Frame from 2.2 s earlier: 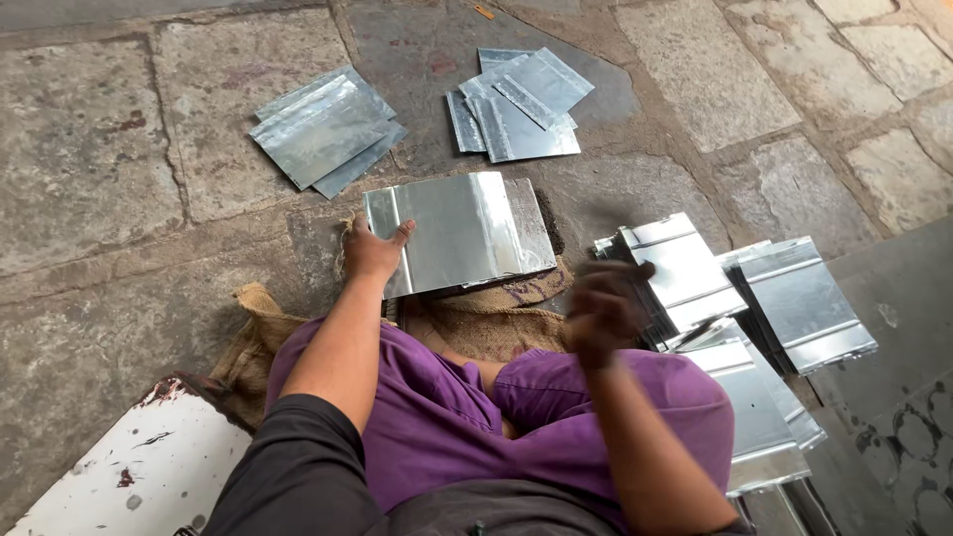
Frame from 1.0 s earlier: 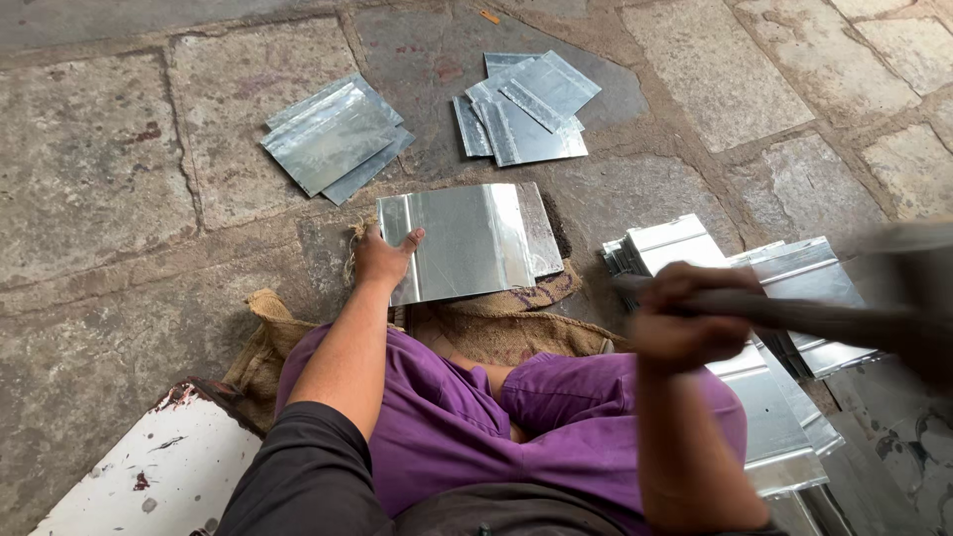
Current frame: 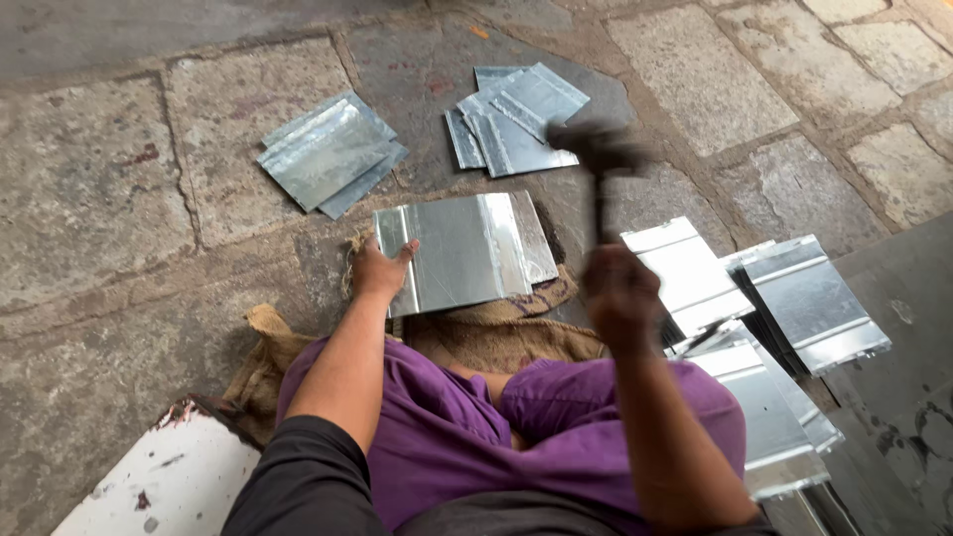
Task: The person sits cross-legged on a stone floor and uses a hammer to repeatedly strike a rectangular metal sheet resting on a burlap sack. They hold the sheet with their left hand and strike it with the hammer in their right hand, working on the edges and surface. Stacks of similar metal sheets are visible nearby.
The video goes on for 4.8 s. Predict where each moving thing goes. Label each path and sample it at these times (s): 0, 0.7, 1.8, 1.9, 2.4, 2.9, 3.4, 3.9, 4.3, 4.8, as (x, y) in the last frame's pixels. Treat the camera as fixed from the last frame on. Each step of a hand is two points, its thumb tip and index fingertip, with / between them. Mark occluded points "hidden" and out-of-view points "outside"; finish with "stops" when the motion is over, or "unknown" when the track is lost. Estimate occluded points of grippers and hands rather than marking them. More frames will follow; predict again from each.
ball-peen hammer: (602, 194) (667, 172) (558, 210) (637, 166) (557, 215) (518, 239) (527, 224) (512, 218) (599, 169) (568, 191)
left hand: (420, 243)/(370, 240) (419, 245)/(370, 243) (419, 249)/(370, 242) (418, 250)/(372, 247) (419, 249)/(373, 244) (416, 251)/(379, 253) (409, 252)/(368, 253) (406, 249)/(360, 248) (400, 243)/(365, 248) (399, 235)/(373, 250)
right hand: (600, 255)/(592, 268) (654, 251)/(631, 254) (557, 265)/(549, 269) (608, 243)/(599, 238) (557, 259)/(555, 262) (541, 260)/(538, 256) (538, 256)/(540, 242) (522, 252)/(526, 240) (590, 240)/(583, 221) (569, 256)/(562, 250)

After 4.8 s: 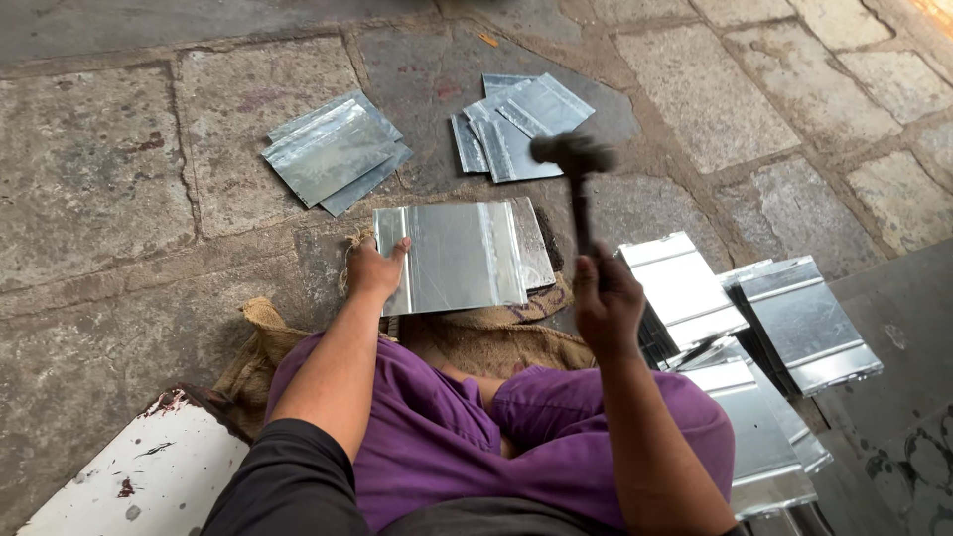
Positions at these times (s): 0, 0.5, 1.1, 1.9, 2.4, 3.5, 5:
ball-peen hammer: (579, 201) (564, 210) (549, 251) (568, 233) (573, 225) (540, 234) (538, 261)
ridged rectangular metal sheet: (448, 258) (445, 254) (436, 248) (434, 247) (435, 248) (441, 259) (427, 250)
left hand: (409, 239)/(384, 253) (404, 238)/(378, 246) (397, 233)/(370, 245) (395, 236)/(370, 243) (398, 237)/(369, 247) (404, 245)/(375, 251) (381, 235)/(360, 248)
right hand: (578, 265)/(572, 259) (573, 266)/(571, 253) (554, 298)/(553, 292) (572, 276)/(570, 272) (570, 272)/(564, 273) (551, 266)/(553, 260) (550, 294)/(551, 291)

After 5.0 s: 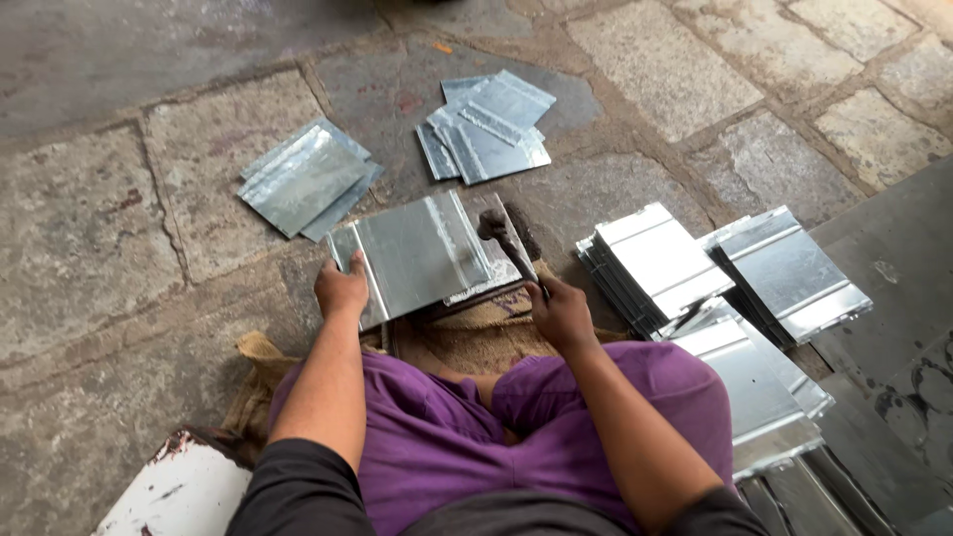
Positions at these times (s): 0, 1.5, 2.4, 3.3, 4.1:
ball-peen hammer: (514, 255) (560, 258) (526, 252) (523, 254) (584, 171)
ridged rectangular metal sheet: (408, 258) (455, 253) (437, 245) (428, 250) (417, 249)
left hand: (360, 249)/(342, 264) (430, 267)/(416, 275) (405, 269)/(392, 282) (377, 243)/(366, 257) (377, 238)/(349, 239)
right hand: (529, 285)/(531, 282) (549, 282)/(545, 293) (531, 293)/(535, 291) (537, 293)/(542, 280) (583, 227)/(589, 218)

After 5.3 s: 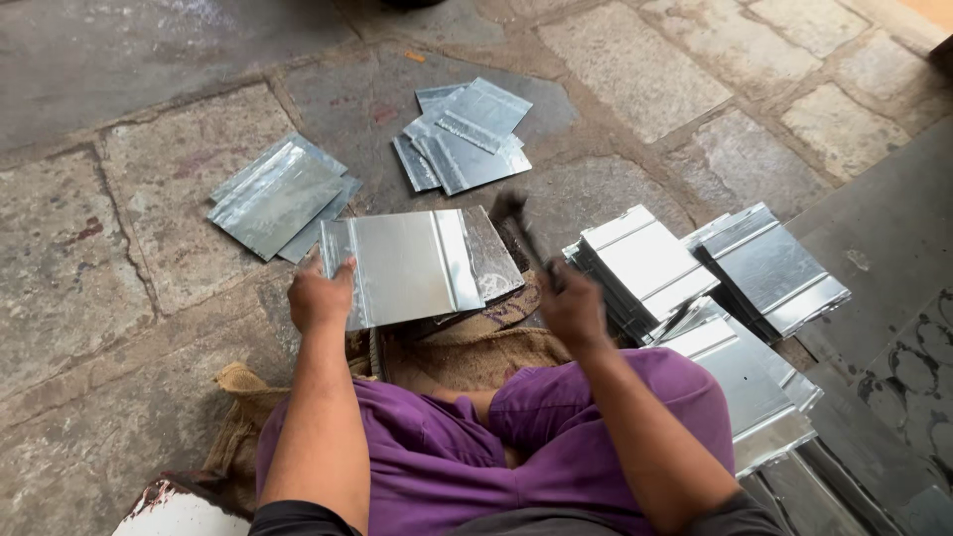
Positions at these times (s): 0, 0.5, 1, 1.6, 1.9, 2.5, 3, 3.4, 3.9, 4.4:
ball-peen hammer: (529, 240) (542, 252) (773, 222) (728, 212) (513, 273) (524, 283) (537, 284) (550, 280) (634, 243) (523, 270)
ridged rectangular metal sheet: (402, 268) (402, 260) (399, 264) (397, 265) (394, 261) (399, 263) (424, 244) (429, 249) (392, 250) (389, 249)
left hand: (355, 259)/(318, 257) (355, 252)/(320, 250) (349, 254)/(322, 256) (341, 260)/(326, 285) (336, 256)/(326, 283) (344, 256)/(338, 274) (362, 259)/(374, 256) (368, 265)/(356, 280) (345, 257)/(307, 265) (353, 255)/(309, 264)
right hand: (544, 272)/(543, 270) (556, 285)/(553, 282) (626, 274)/(632, 247) (649, 276)/(651, 248) (532, 304)/(531, 298) (538, 308)/(536, 316) (541, 302)/(535, 315) (544, 300)/(539, 304) (600, 276)/(607, 255) (523, 297)/(532, 265)

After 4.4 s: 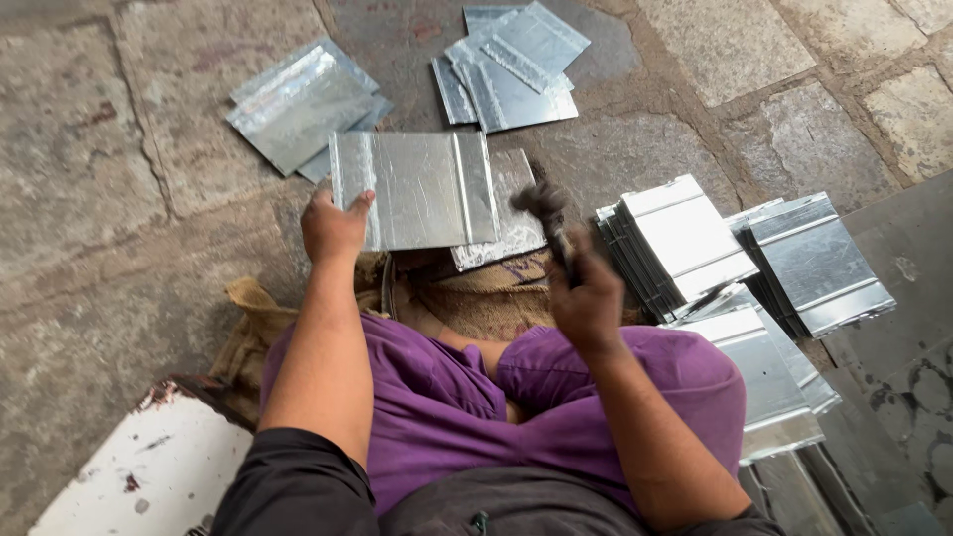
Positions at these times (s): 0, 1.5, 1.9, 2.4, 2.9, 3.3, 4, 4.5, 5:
ball-peen hammer: (555, 234) (534, 234) (521, 244) (516, 242) (511, 242) (580, 220) (516, 232) (521, 233) (511, 230)
left hand: (374, 192)/(327, 195) (372, 197)/(326, 197) (371, 196)/(328, 197) (367, 197)/(319, 195) (367, 200)/(323, 201) (371, 201)/(321, 200) (363, 206)/(326, 213) stops
right hand: (550, 262)/(565, 230) (538, 262)/(546, 241) (532, 259)/(535, 249) (526, 257)/(529, 244) (523, 254)/(530, 232) (559, 250)/(571, 231) (518, 252)/(527, 231) (521, 257)/(526, 244) (521, 250)/(525, 231)

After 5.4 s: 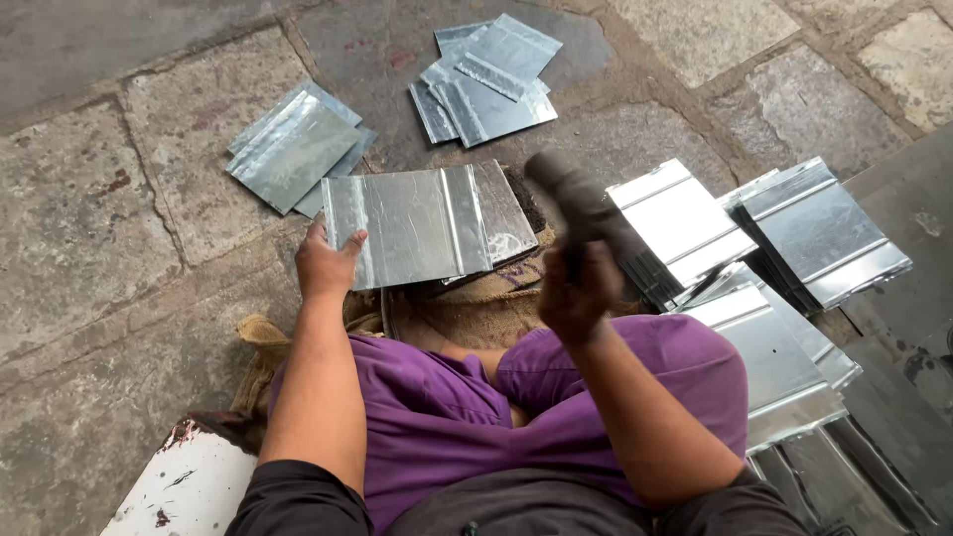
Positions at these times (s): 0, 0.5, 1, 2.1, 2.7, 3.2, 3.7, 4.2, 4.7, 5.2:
ball-peen hammer: (575, 220) (596, 218) (569, 214) (539, 226) (503, 235) (500, 230) (507, 221) (515, 212) (536, 211) (542, 201)
left hand: (366, 229)/(323, 210) (365, 233)/(328, 210) (365, 235)/(317, 221) (365, 238)/(322, 224) (364, 235)/(326, 221) (362, 236)/(327, 223) (363, 241)/(328, 229) (363, 240)/(332, 224) (365, 241)/(326, 227) (367, 243)/(327, 230)
right hand: (551, 246)/(553, 234) (560, 235)/(571, 214) (539, 246)/(543, 224) (531, 250)/(530, 238) (519, 246)/(520, 233) (519, 244)/(518, 234) (521, 246)/(521, 243) (524, 241)/(524, 227) (532, 235)/(532, 224) (536, 229)/(535, 213)

